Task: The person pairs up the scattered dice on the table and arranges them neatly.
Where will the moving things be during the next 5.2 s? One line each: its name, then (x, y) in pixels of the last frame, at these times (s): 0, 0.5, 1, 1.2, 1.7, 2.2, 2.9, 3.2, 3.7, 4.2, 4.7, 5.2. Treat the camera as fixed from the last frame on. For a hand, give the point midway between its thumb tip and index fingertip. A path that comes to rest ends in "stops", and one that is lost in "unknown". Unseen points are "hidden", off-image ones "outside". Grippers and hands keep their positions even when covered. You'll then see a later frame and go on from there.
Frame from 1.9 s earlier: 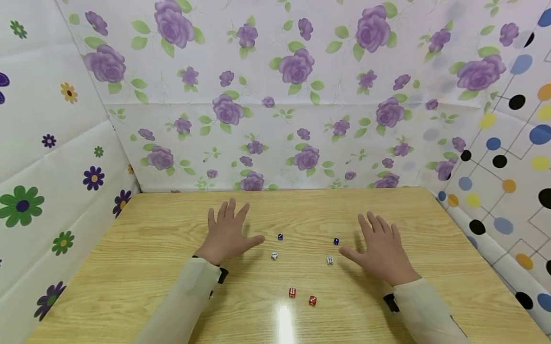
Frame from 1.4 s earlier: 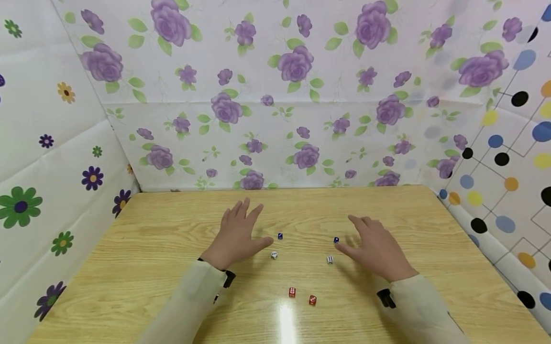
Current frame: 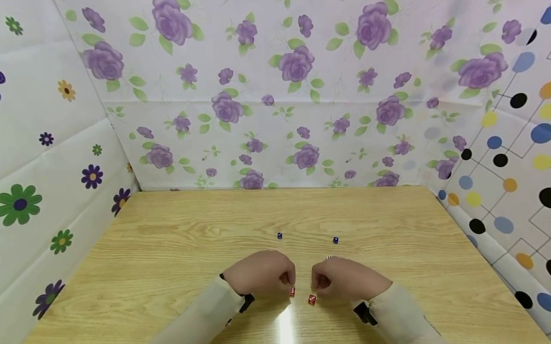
red die: (292, 291) (292, 293) (293, 300) (294, 302) (294, 301) (294, 304) (295, 310) stops
red die: (312, 299) (312, 300) (308, 304) (308, 304) (306, 307) (304, 309) (302, 312) stops
left hand: (285, 286) (287, 290) (289, 296) (290, 297) (288, 299) (288, 302) (288, 306) (289, 308) (288, 310) (282, 272) (272, 248) (270, 253)
right hand: (313, 286) (310, 295) (306, 301) (307, 299) (305, 303) (303, 306) (302, 310) (302, 310) (302, 311) (309, 291) (322, 253) (325, 256)

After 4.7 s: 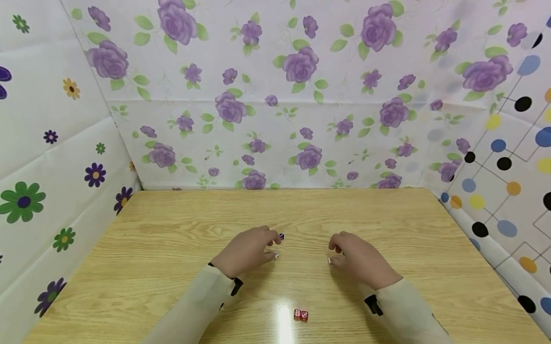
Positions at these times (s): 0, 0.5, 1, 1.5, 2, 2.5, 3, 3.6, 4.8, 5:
white die: (276, 255) (276, 256) (276, 257) (277, 259) (277, 260) (277, 262) (279, 264) (279, 265) (285, 266) (286, 266)
white die: (330, 260) (332, 260) (331, 260) (330, 262) (328, 262) (328, 263) (328, 264) (328, 265) (319, 268) (318, 267)
left hand: (275, 249) (273, 254) (272, 254) (274, 256) (273, 257) (274, 259) stops
right hand: (325, 254) (328, 257) (326, 259) (326, 262) (325, 261) (326, 261) (326, 261) (325, 263) (315, 266) (313, 267)

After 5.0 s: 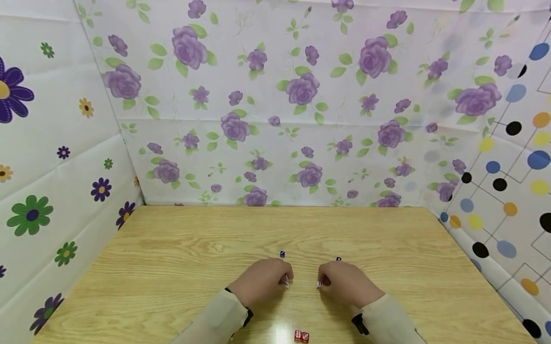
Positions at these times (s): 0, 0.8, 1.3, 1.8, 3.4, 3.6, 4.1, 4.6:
white die: (288, 282) (286, 285) (288, 284) (289, 285) hidden (298, 288) stops

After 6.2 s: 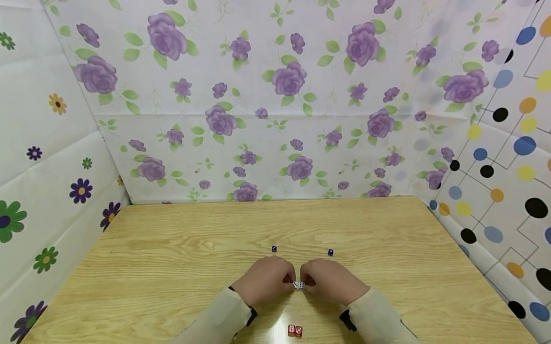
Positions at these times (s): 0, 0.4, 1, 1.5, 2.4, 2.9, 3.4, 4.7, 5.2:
blue die: (274, 248) (274, 248) (274, 248) (274, 248) (273, 255) (274, 259) (276, 260) (287, 260) (286, 259)
blue die: (330, 252) (330, 252) (330, 252) (330, 253) (330, 255) (329, 259) hidden (310, 259) (311, 262)
right hand: (300, 284) (299, 285) (299, 286) (308, 271) (325, 256) (325, 257) (323, 259) (307, 259) (309, 259)

